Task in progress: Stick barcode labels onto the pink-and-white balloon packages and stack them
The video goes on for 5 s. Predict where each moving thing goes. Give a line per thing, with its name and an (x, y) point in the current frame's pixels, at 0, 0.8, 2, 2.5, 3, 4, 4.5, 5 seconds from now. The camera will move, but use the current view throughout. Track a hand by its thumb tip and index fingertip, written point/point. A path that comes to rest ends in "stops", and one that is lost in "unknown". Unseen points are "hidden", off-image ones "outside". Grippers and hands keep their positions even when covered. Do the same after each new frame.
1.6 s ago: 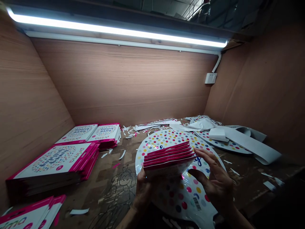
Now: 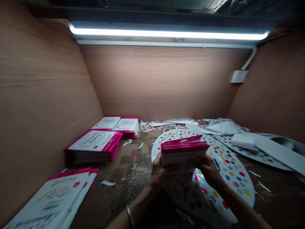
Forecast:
bundle of pink-and-white balloon packages: (183, 155) (181, 158) hidden hidden (165, 165) (162, 187) (174, 191) (171, 187)
second bundle of pink-and-white balloon packages: hidden (134, 165) (124, 165) stops
white paper strip: hidden hidden (161, 122) (161, 124) (160, 121) (166, 174) (170, 176) (170, 174)
left hand: (176, 167)/(171, 156) (124, 154)/(125, 156) unknown
right hand: (190, 163)/(189, 153) (188, 150)/(188, 148) (165, 122)/(166, 121) (164, 122)/(166, 122) (167, 121)/(169, 123) (176, 155)/(176, 159) unknown

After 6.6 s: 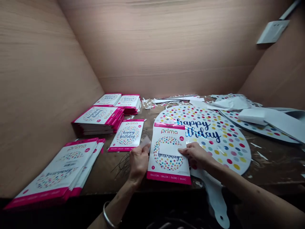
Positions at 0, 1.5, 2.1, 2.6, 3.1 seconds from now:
bundle of pink-and-white balloon packages: (169, 154) (161, 159) (161, 159) (164, 159) (164, 159)
white paper strip: (167, 149) (160, 153) (160, 153) (163, 152) (163, 153)
left hand: (151, 143)/(151, 151) (160, 167)/(156, 154) (160, 188)/(157, 155) (158, 188)/(157, 156) (158, 190)/(159, 158)
right hand: (178, 149)/(181, 153) (170, 172)/(163, 151) (171, 172)/(163, 151) (177, 165)/(168, 151) (177, 165)/(167, 152)

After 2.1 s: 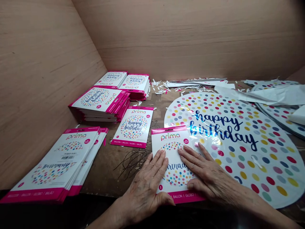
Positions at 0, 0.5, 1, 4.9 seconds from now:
white paper strip: (174, 156) (179, 157) (179, 157) (179, 160)
left hand: (172, 205)/(171, 161) (170, 203)/(171, 161) (171, 207)/(173, 164) (169, 199)/(173, 164)
right hand: (187, 185)/(178, 156) (197, 177)/(185, 157) (196, 177)/(184, 158) unknown

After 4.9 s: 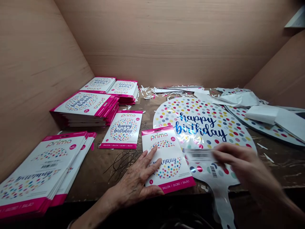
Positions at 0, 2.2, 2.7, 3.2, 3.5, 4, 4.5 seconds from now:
bundle of pink-and-white balloon packages: (165, 160) outside hidden outside outside stops
second bundle of pink-and-white balloon packages: (122, 129) (122, 129) (122, 129) (122, 129) (119, 136) (118, 134) (116, 133)
white paper strip: (166, 153) (146, 217) (39, 201) (26, 176) (31, 167) stops
barcode label: hidden (148, 213) (46, 196) (29, 174) (33, 167) stops
left hand: (159, 192)/(162, 160) outside/(115, 206) outside outside outside (93, 122)/(93, 109) unknown

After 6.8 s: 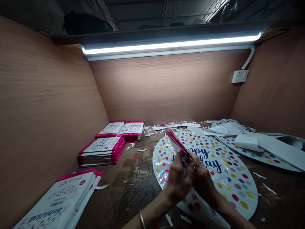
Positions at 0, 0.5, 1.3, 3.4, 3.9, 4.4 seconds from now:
second bundle of pink-and-white balloon packages: (180, 149) (192, 151) (192, 151) hidden (168, 172) (168, 173)
white paper strip: hidden hidden hidden (164, 123) (175, 159) (170, 165)
left hand: (188, 162)/(182, 149) (182, 153)/(180, 143) (185, 159)/(176, 143) unknown
right hand: (190, 164)/(187, 150) (198, 160)/(196, 155) (193, 158)/(193, 152) (166, 122)/(167, 123) (178, 155)/(186, 158) (175, 160)/(181, 163)

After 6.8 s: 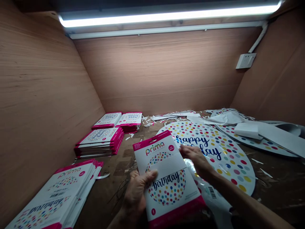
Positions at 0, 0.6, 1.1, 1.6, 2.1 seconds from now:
second bundle of pink-and-white balloon packages: (167, 178) (182, 161) (188, 160) (177, 166) (155, 185)
white paper strip: (167, 167) (182, 156) (188, 148) (163, 160) (153, 177)
left hand: (160, 172)/(158, 166) (169, 155)/(166, 146) (159, 170)/(175, 156) unknown
right hand: (180, 147)/(174, 155) (193, 151)/(189, 151) (197, 147)/(196, 147) (183, 156)/(183, 156) (161, 172)/(169, 182)

